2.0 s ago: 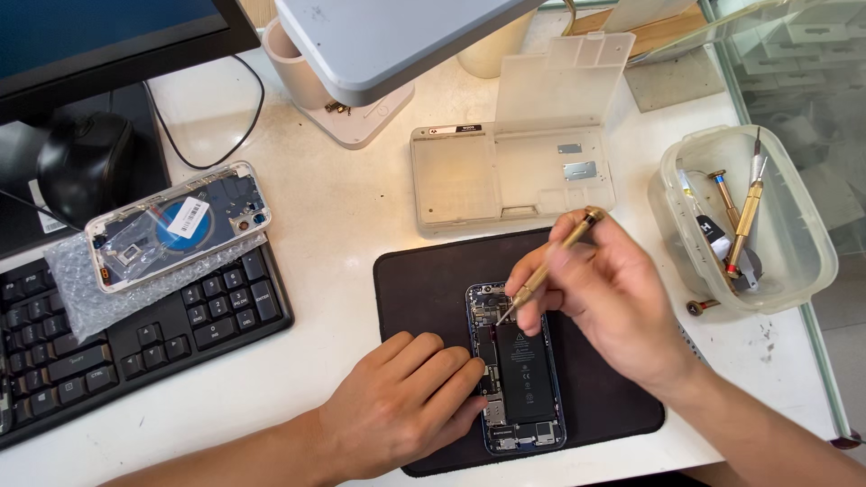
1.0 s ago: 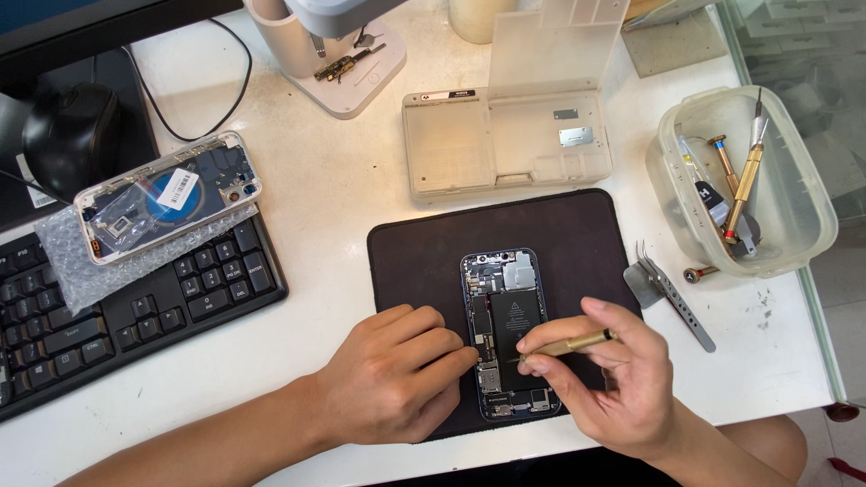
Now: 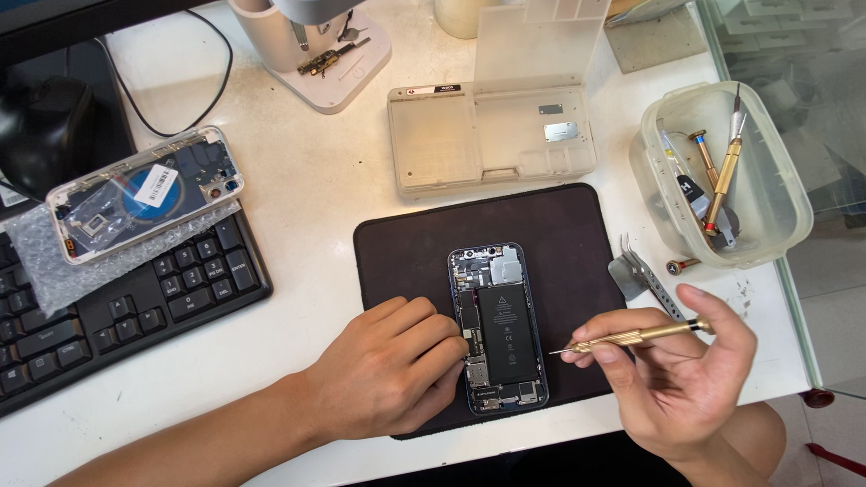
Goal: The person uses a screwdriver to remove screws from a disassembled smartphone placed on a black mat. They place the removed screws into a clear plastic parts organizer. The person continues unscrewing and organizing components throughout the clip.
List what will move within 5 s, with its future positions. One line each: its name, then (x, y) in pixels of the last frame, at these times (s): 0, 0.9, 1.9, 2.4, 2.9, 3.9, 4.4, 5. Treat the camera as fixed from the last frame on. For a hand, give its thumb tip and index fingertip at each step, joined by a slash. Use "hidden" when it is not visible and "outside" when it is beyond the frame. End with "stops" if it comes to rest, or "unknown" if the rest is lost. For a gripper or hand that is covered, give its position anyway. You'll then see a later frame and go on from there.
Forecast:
brass screwdriver with black band: (633, 337) (604, 333) (659, 283) stops
gold screwdriver with red band: (686, 265) (686, 265) (686, 275) (805, 365) (576, 217) (551, 226) (544, 226) (539, 232)
left hand: (458, 369)/(456, 355) (459, 368)/(457, 349) (449, 362)/(453, 349) (456, 362)/(460, 349) (454, 365)/(466, 340) stops
right hand: (606, 339)/(685, 283) (590, 343)/(655, 255) (717, 292)/(698, 258) (775, 364)/(797, 342) (560, 235)/(605, 155) (533, 248)/(570, 184) (527, 247)/(558, 188) (522, 253)/(550, 199)

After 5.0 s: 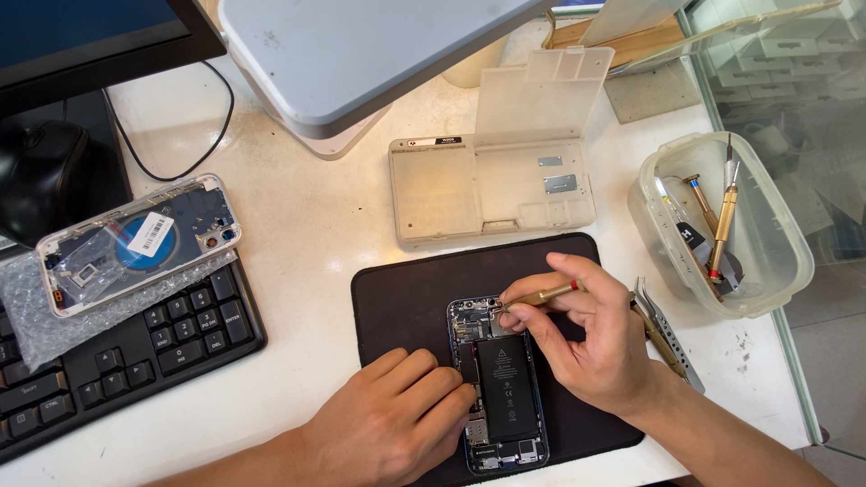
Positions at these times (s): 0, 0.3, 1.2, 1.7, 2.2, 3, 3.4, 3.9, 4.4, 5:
gold screwdriver with red band: (541, 296) (523, 314) hidden hidden hidden (554, 307) (539, 311) (545, 308) (543, 302) hidden
left hand: (461, 434)/(468, 398) (459, 434)/(468, 398) (459, 427)/(465, 398) (454, 425)/(462, 397) (460, 393)/(458, 374) (478, 344)/(477, 315) (491, 347)/(481, 329) (478, 324)/(464, 324) stops
right hand: (523, 310)/(552, 261) (507, 330)/(534, 285) (498, 324)/(498, 290) (492, 326)/(487, 293) (506, 339)/(496, 302) (534, 311)/(577, 254) (522, 320)/(555, 253) (528, 315)/(547, 262) (527, 308)/(543, 256) (508, 337)/(467, 294)

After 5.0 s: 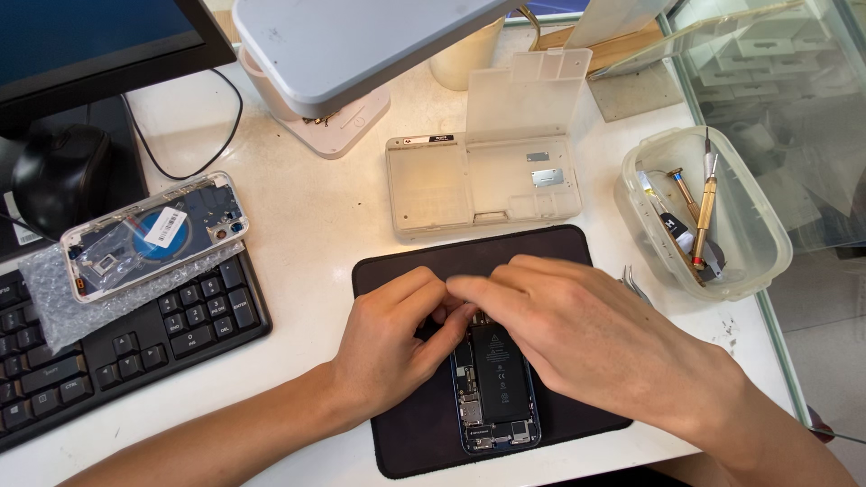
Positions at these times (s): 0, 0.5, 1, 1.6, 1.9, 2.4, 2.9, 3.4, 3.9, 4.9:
gold screwdriver with red band: hidden hidden (550, 273) (534, 281) (534, 299) (529, 298) hidden hidden hidden (530, 295)
right hand: (498, 319)/(459, 279) (519, 323)/(469, 263) (533, 294)/(541, 194) (517, 304)/(508, 214) (519, 317)/(505, 241) (511, 319)/(496, 250) (476, 339)/(510, 332) (512, 328)/(510, 323) (487, 336)/(477, 290) (512, 319)/(508, 241)

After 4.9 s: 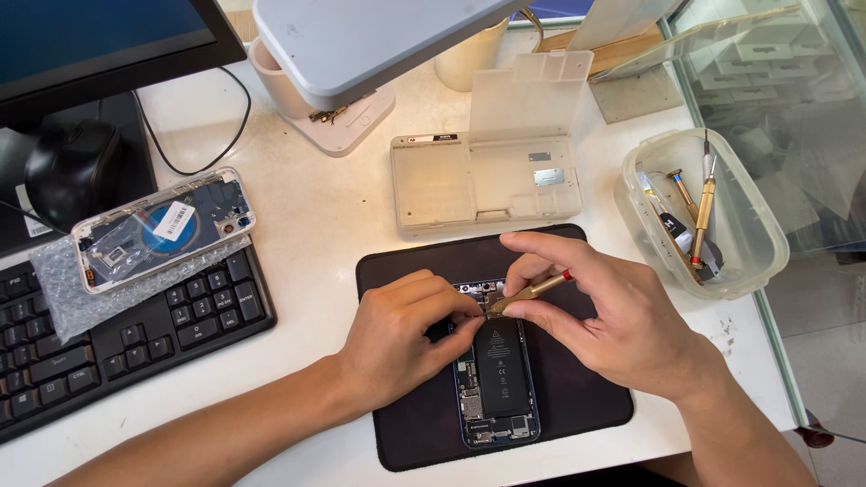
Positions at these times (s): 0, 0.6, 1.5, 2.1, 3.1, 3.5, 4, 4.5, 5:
gold screwdriver with red band: (532, 291) (535, 289) hidden hidden (525, 284) (521, 283) (542, 262) (604, 281) (608, 296)
right hand: (514, 314)/(510, 238) (519, 312)/(504, 253) (521, 323)/(497, 302) (506, 335)/(476, 267) (506, 308)/(503, 229) (504, 308)/(501, 230) (522, 278)/(520, 209) (582, 305)/(582, 262) (726, 238)/(733, 214)

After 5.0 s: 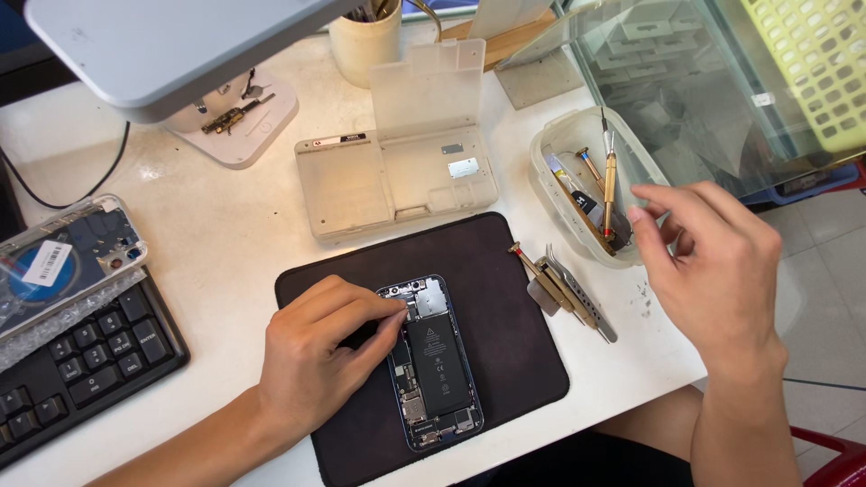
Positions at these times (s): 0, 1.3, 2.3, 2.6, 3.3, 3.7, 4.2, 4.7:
brass screwdriver with black band: (570, 296) (568, 273) (460, 241) (455, 252) hidden hidden hidden (466, 243)
left hand: (397, 320)/(396, 308) (394, 314)/(393, 304) (415, 362)/(418, 342) (414, 364)/(417, 344) (409, 377)/(417, 356) (405, 322)/(404, 306) (401, 318)/(400, 304) (396, 309)/(397, 300)
right hand: (635, 212)/(638, 188) (572, 291)/(585, 283) (453, 260)/(467, 198) (447, 270)/(462, 220) (422, 302)/(391, 262) (438, 290)/(419, 257) (425, 292)/(424, 246) (459, 267)/(448, 180)

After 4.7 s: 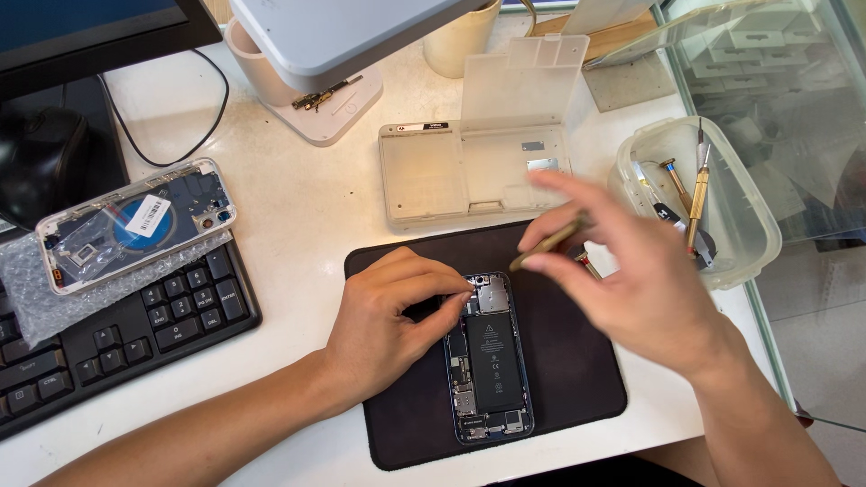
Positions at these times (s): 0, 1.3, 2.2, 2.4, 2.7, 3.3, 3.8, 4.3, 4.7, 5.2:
brass screwdriver with black band: (552, 242) (622, 205) (637, 205) (638, 205) (641, 204) (641, 203) (630, 206) (608, 219) (622, 216) (624, 216)
left hand: (460, 300)/(462, 291) (463, 184)/(464, 180) (461, 151)/(452, 151) (470, 144)/(461, 141) (461, 141)/(456, 137) (486, 181)/(476, 139) (449, 211)/(453, 186) (457, 316)/(455, 308) (456, 324)/(452, 297) (460, 329)/(453, 305)
right hand: (534, 266)/(537, 177) (606, 212)/(640, 133) (619, 212)/(656, 134) (620, 211)/(657, 133) (621, 210)/(659, 131) (623, 210)/(661, 131) (612, 215)/(644, 136) (581, 235)/(598, 156) (605, 226)/(630, 145) (605, 224)/(630, 145)

